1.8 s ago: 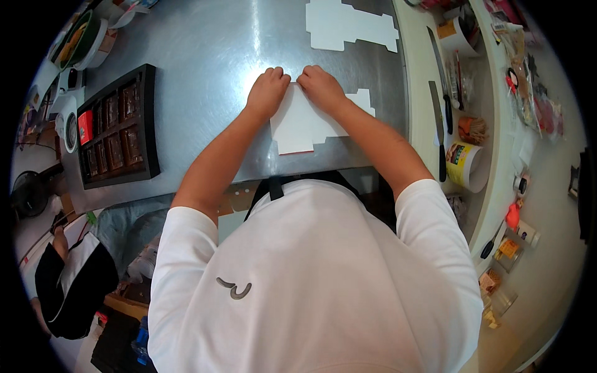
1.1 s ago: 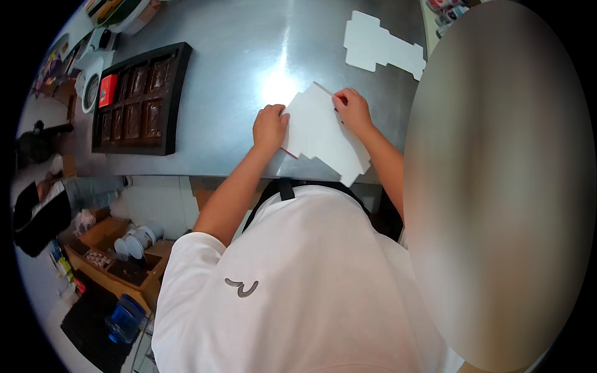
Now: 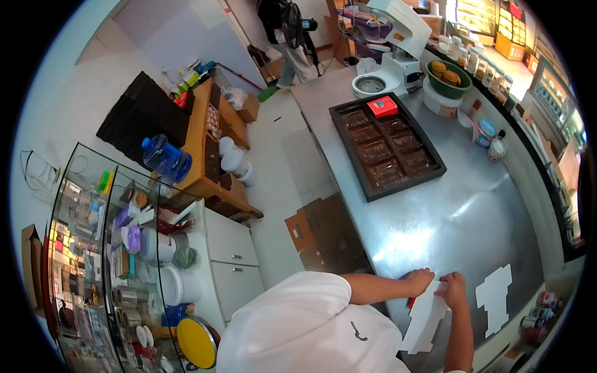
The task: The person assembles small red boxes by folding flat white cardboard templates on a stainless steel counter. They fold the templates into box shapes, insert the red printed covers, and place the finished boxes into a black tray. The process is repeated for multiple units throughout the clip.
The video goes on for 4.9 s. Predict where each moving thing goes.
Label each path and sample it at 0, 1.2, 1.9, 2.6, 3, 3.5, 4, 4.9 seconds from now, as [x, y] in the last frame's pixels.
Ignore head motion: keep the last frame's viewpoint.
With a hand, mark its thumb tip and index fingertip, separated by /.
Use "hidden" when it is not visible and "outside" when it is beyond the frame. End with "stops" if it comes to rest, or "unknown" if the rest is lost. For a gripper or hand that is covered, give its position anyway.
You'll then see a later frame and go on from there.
red and white cardboard box template: [425, 315] [418, 325] [425, 307] [441, 309] [438, 310] [435, 305] [431, 299] [440, 293]
left hand: [422, 287]/[427, 279] [409, 299]/[411, 290] [424, 270]/[424, 269] [423, 295]/[435, 287] [421, 305]/[439, 293] [422, 312]/[443, 294] [420, 307]/[440, 295] [424, 309]/[441, 299]
right hand: [437, 295]/[445, 283] [435, 301]/[439, 295] [444, 276]/[443, 275] [451, 320]/[466, 315] [451, 333]/[449, 334] [453, 316]/[446, 306] [455, 319]/[446, 306] [439, 307]/[447, 302]

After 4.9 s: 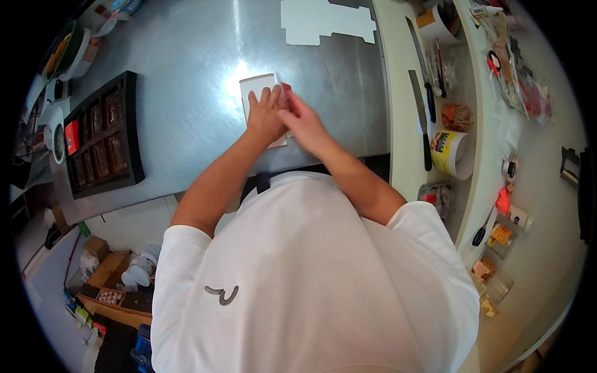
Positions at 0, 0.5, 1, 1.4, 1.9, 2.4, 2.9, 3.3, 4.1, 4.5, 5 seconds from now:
red and white cardboard box template: [269, 98] [275, 108] [270, 106] [298, 109] [291, 98] [281, 83] [274, 89] [263, 107] [287, 111] [294, 107] [285, 123]
left hand: [287, 119]/[283, 94] [319, 118]/[311, 87] [312, 115]/[310, 90] [300, 62]/[297, 54] [260, 92]/[259, 93] [248, 88]/[250, 84] [249, 97]/[247, 106] [207, 63]/[204, 50] [237, 86]/[248, 68] [272, 81]/[270, 79] [238, 77]/[231, 60]
right hand: [282, 110]/[284, 92] [333, 104]/[334, 97] [318, 111]/[325, 96] [335, 100]/[334, 88] [339, 78]/[337, 71] [310, 96]/[311, 94] [306, 94]/[302, 93] [295, 116]/[297, 113] [332, 73]/[322, 53] [326, 47]/[323, 27] [311, 61]/[300, 51]

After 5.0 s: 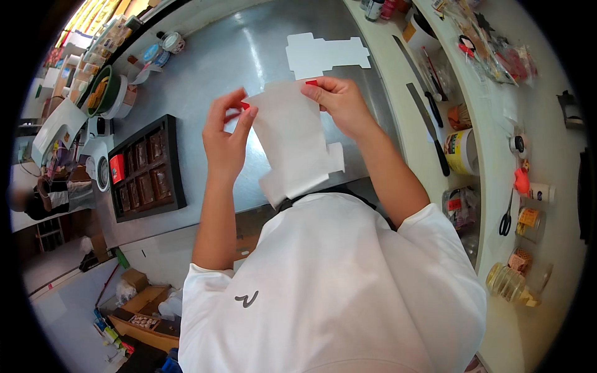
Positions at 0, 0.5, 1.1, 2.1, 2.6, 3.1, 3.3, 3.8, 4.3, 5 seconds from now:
red and white cardboard box template: [294, 140] [301, 143] [292, 104] [279, 137] [277, 136] [273, 130] [270, 127] [268, 129] [272, 132] [277, 139]
left hand: [254, 108]/[247, 98] [283, 105]/[284, 94] [198, 116]/[213, 104] [259, 124]/[264, 117] [266, 122]/[263, 116] [257, 109]/[261, 109] [255, 105]/[257, 104] [263, 112]/[248, 106] [271, 118]/[252, 106] [273, 127]/[259, 113]
right hand: [304, 90]/[297, 85] [309, 98]/[301, 93] [372, 70]/[356, 61] [288, 130]/[290, 102] [286, 132]/[286, 99] [297, 150]/[276, 87] [293, 146]/[276, 84] [280, 131]/[282, 84] [289, 119]/[283, 94] [291, 133]/[281, 116]

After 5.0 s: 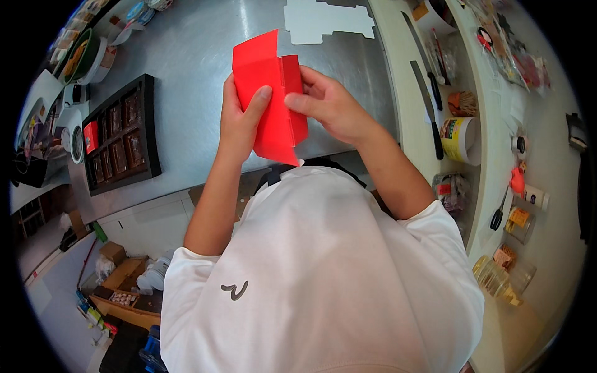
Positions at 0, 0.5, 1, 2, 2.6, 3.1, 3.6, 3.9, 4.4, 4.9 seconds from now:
red and white cardboard box template: [271, 99] [267, 97] [285, 68] [259, 113] [231, 79] [250, 82] [249, 75] [232, 76] [245, 84] [233, 106]
left hand: [268, 84]/[250, 69] [259, 78]/[249, 67] [290, 98]/[269, 66] [258, 99]/[238, 71] [189, 79]/[185, 76] [216, 89]/[200, 76] [224, 93]/[207, 83] [224, 91]/[198, 84] [242, 106]/[218, 91] [231, 121]/[219, 115]
right hand: [290, 92]/[277, 72] [286, 103]/[277, 69] [272, 110]/[318, 43] [283, 99]/[264, 78] [296, 95]/[289, 66] [286, 77]/[291, 59] [284, 81]/[284, 66] [265, 106]/[283, 65] [288, 77]/[285, 62] [267, 89]/[265, 84]

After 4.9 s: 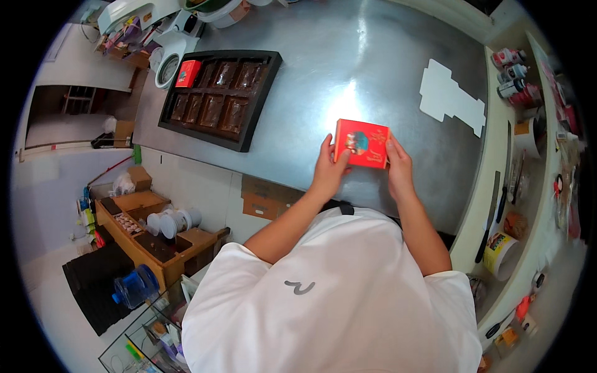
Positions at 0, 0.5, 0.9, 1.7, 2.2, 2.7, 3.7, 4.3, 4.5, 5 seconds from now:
red and white cardboard box template: [362, 144] [281, 92] [288, 76] stops
red and white cardboard box template: hidden hidden [448, 98] [448, 133] [383, 156] [391, 152] stops
stack of white cardboard templates: [451, 97] [451, 97] [451, 97] [451, 97] [449, 103] [437, 99] [443, 117] [435, 103] [433, 100] [430, 91]
left hand: [346, 150]/[335, 135] [281, 108]/[288, 110] [282, 107]/[286, 107] [405, 124]/[403, 129] [340, 154]/[337, 147] [393, 101]/[390, 94] [404, 83]/[394, 84] [403, 82]/[392, 64] [402, 78]/[392, 65] [389, 72]/[388, 69]
right hand: [389, 141]/[385, 133] [414, 137]/[417, 130] [427, 117]/[432, 107] [434, 157]/[439, 155] [449, 118]/[468, 115] [462, 125]/[476, 129] [481, 142]/[478, 131] stops

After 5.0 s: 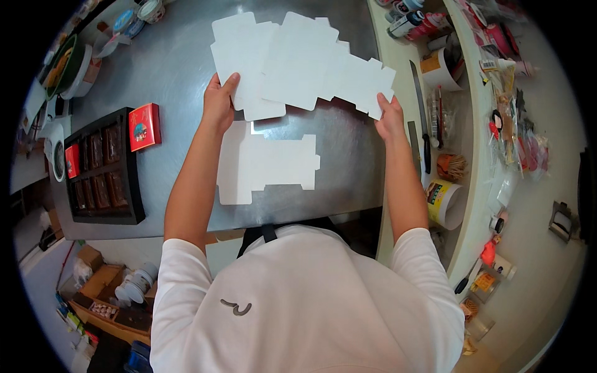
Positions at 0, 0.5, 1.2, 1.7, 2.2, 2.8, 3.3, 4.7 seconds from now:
red and white cardboard box template: [266, 163] [266, 163] [266, 163] [258, 163] [259, 162] [264, 169] [259, 154] [285, 156]
left hand: [235, 73]/[236, 69] [221, 76]/[217, 70] [219, 83]/[211, 74] [234, 188]/[227, 164] [223, 167]/[216, 157] [212, 168]/[213, 161] [220, 165]/[220, 158] [255, 181]/[255, 168]
right hand: [379, 94]/[378, 86] [381, 84]/[388, 78] [269, 110]/[270, 92] [279, 189]/[286, 158] [320, 160]/[328, 148] [333, 152]/[329, 146] [341, 157]/[349, 143] [271, 183]/[272, 172]

